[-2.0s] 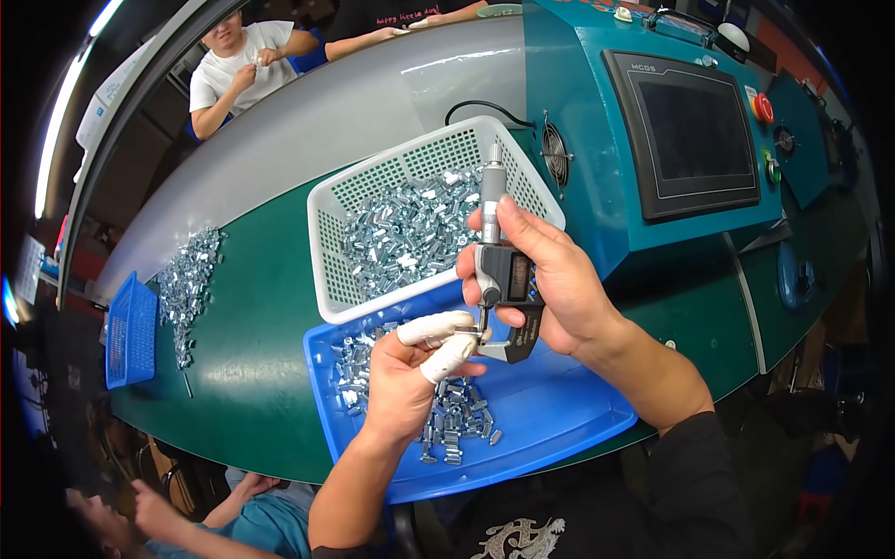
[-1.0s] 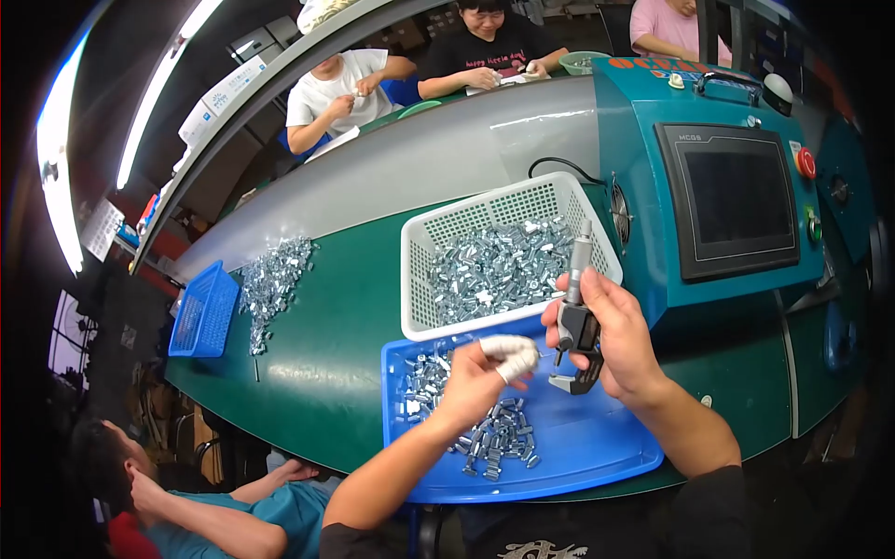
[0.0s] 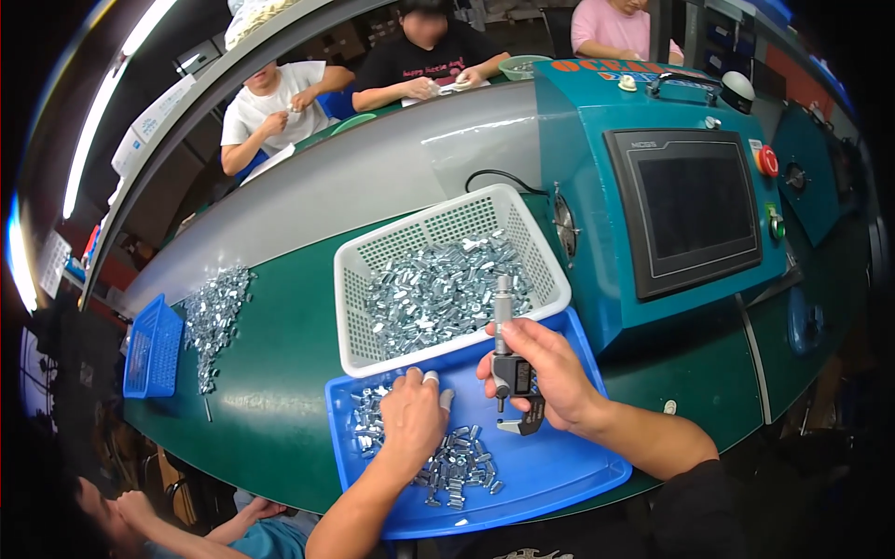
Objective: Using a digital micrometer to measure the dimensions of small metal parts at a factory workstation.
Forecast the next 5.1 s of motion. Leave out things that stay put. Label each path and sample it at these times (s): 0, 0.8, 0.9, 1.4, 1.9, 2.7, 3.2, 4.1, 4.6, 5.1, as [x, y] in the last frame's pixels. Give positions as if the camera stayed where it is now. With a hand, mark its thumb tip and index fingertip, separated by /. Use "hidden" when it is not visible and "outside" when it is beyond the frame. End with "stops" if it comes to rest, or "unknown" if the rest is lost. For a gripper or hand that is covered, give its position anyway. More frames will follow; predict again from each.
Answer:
small silver metal part: hidden hidden hidden [476, 392] [490, 405] [486, 408] [486, 407] [491, 412] [487, 402] hidden
left hand: [445, 398]/[431, 380] [429, 403]/[423, 387] [430, 405]/[426, 389] [468, 396]/[467, 383] [480, 411]/[486, 389] [482, 416]/[487, 394] [479, 417]/[485, 394] [484, 419]/[488, 400] [479, 411]/[483, 392] [412, 347]/[403, 325]
right hand: [509, 324]/[490, 333] [501, 334]/[485, 340] [500, 336]/[485, 342] [521, 318]/[501, 326] [544, 306]/[503, 310] [537, 305]/[513, 327] [544, 300]/[508, 321] [541, 310]/[504, 332] [535, 300]/[500, 318] [536, 310]/[499, 327]

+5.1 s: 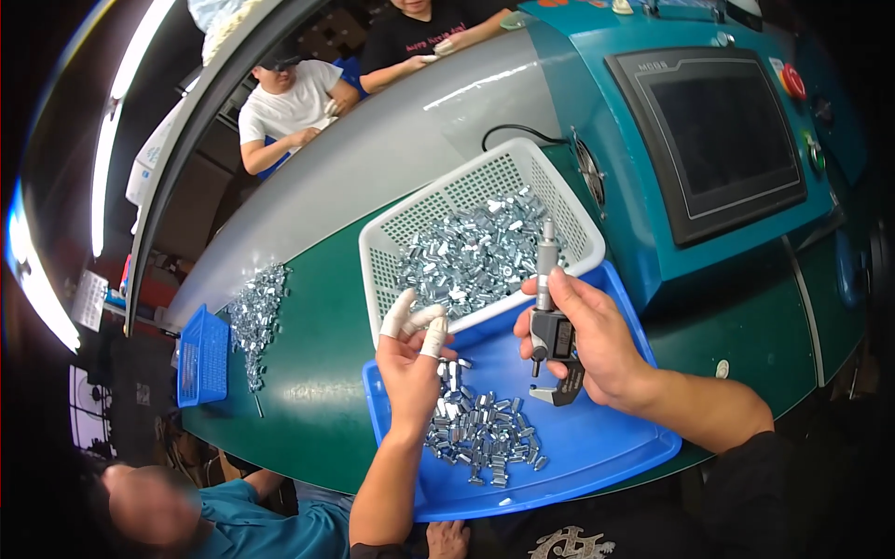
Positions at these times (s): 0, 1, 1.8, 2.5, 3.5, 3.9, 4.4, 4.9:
left hand: [440, 320]/[429, 299] [478, 367]/[474, 354] [514, 384]/[518, 363] [517, 384]/[522, 364] [456, 362]/[445, 357] [472, 373]/[463, 368] [507, 369]/[507, 359] [511, 375]/[512, 364]

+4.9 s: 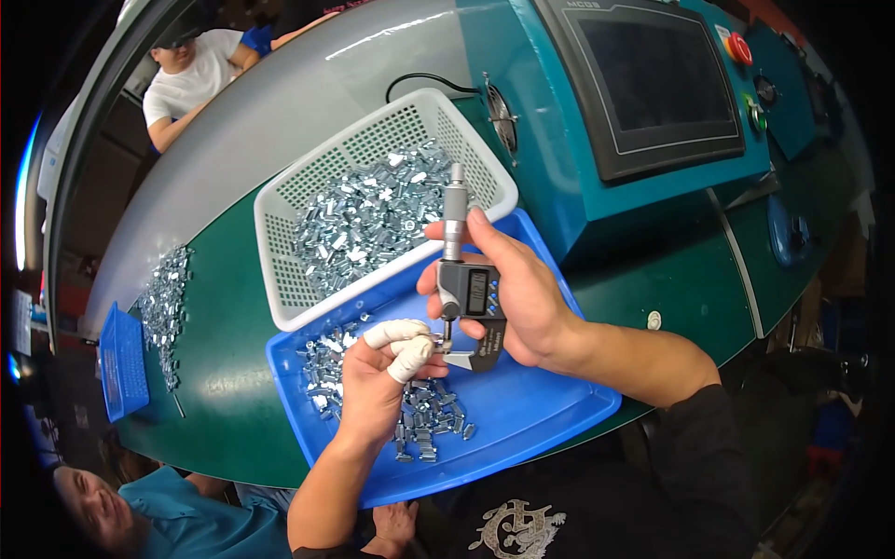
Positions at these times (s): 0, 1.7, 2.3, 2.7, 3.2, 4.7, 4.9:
left hand: [424, 343]/[424, 330] [429, 340]/[423, 326] [435, 375]/[421, 363] [440, 359]/[431, 346] [420, 335]/[434, 320] [428, 346]/[431, 328] [354, 296]/[335, 272]
right hand: [484, 209]/[429, 234] [483, 211]/[448, 237] [480, 202]/[446, 227] [483, 209]/[451, 235] [485, 212]/[447, 240] [472, 216]/[438, 245] [474, 212]/[432, 239]

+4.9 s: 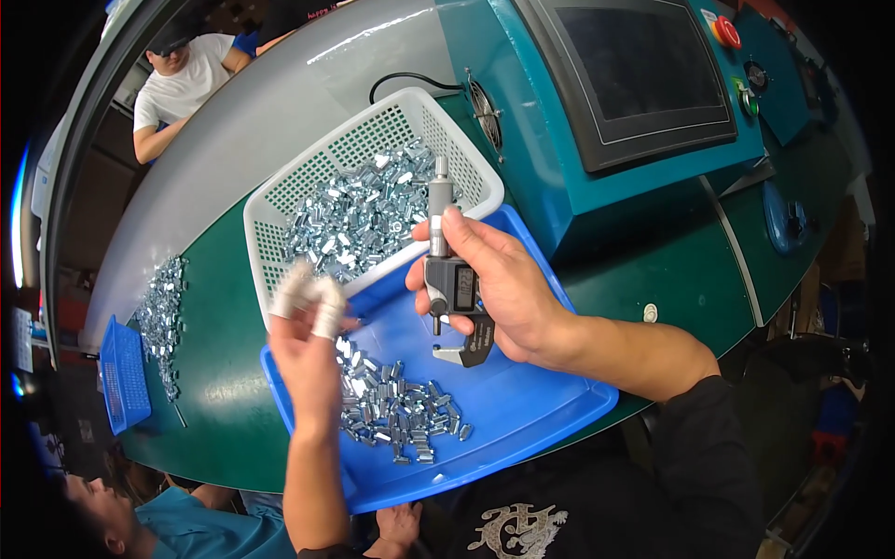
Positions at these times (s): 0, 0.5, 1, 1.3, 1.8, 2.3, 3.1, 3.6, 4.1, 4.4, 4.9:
digital micrometer: [449, 279] [459, 276] [465, 269] [465, 277] [450, 275] [444, 284] [437, 283] [465, 307] [419, 285] [421, 285] [437, 281]
small silver metal part: hidden hidden [441, 325] [444, 334] [427, 334] [425, 340] [422, 333] [417, 342] [411, 351] [409, 350] [435, 348]
left hand: [341, 297]/[322, 274] [430, 356]/[438, 334] [436, 335]/[441, 312] [439, 343]/[445, 321] [419, 346]/[426, 322] [416, 347]/[418, 327] [411, 346]/[414, 315] [432, 396]/[440, 359] [398, 372]/[397, 337] [403, 364]/[404, 335] [421, 361]/[419, 333]
right hand: [456, 208]/[415, 237] [464, 206]/[428, 230] [471, 203]/[438, 226] [477, 206]/[438, 231] [463, 206]/[421, 224] [444, 221]/[428, 250] [433, 215]/[415, 240] [426, 290]/[423, 225] [399, 211]/[381, 230] [419, 203]/[382, 234] [422, 217]/[407, 243]

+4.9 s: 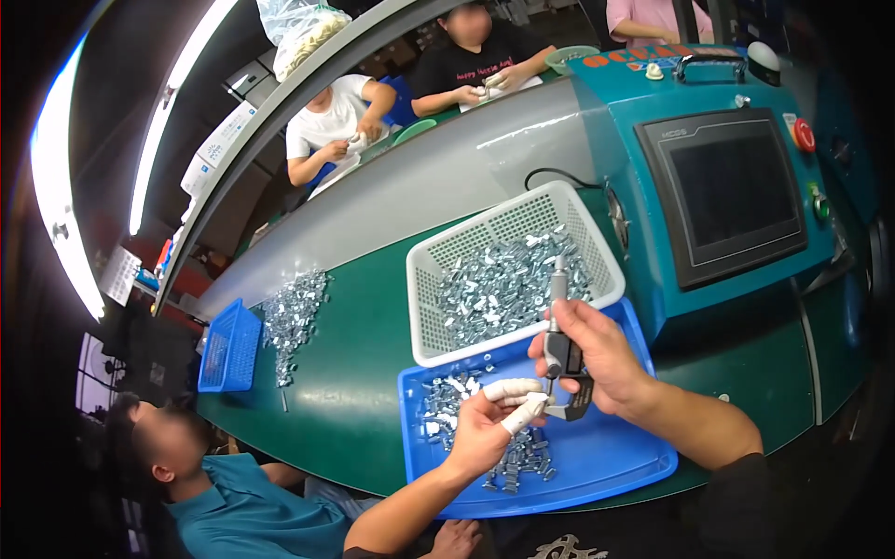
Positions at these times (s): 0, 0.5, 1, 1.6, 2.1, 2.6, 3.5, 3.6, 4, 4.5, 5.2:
digital micrometer: [562, 349] [560, 357] [560, 355] [564, 348] [567, 345] [568, 347] hidden outside [567, 335] [573, 335] [565, 332]
small silver metal part: hidden hidden hidden hidden hidden hidden hidden hidden [513, 368] [547, 385] [546, 383]
left hand: [534, 407]/[538, 386] [535, 409]/[539, 390] [534, 409]/[538, 390] [535, 399]/[539, 380] [521, 374]/[512, 355] [507, 387]/[496, 374] [516, 400]/[513, 393] [467, 381]/[460, 376] [514, 378]/[517, 360] [532, 393]/[541, 372] [533, 392]/[538, 369]
right hand: [561, 302]/[546, 317] [564, 305]/[542, 321] [575, 298]/[538, 312] stops

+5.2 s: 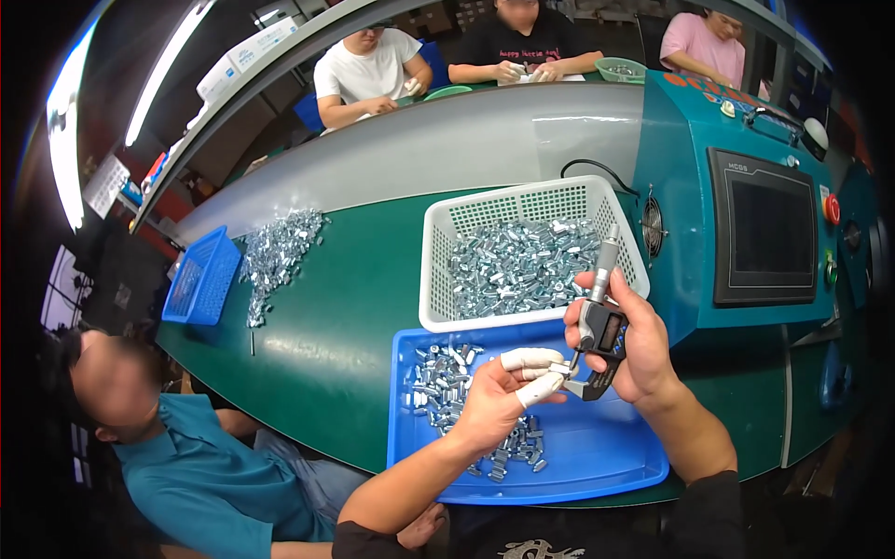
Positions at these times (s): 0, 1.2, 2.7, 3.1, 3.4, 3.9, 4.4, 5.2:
digital micrometer: [600, 323] [594, 327] [586, 333] [585, 330] [575, 334] [586, 331] stops
small silver metal part: [566, 372] [549, 377] hidden hidden hidden hidden hidden hidden
small silver metal part: hidden hidden hidden hidden hidden hidden [530, 362] [551, 384]
left hand: [552, 379]/[558, 356] [542, 386]/[546, 363] [496, 303]/[482, 281] [515, 389]/[500, 375] [507, 410]/[491, 394] [510, 388]/[504, 376] [530, 378]/[535, 352] [542, 387]/[550, 368]
right hand: [625, 267]/[584, 276] [619, 269]/[583, 289] [607, 280]/[571, 295] [603, 278]/[567, 291] [591, 284]/[559, 297] [602, 274]/[567, 290] unknown

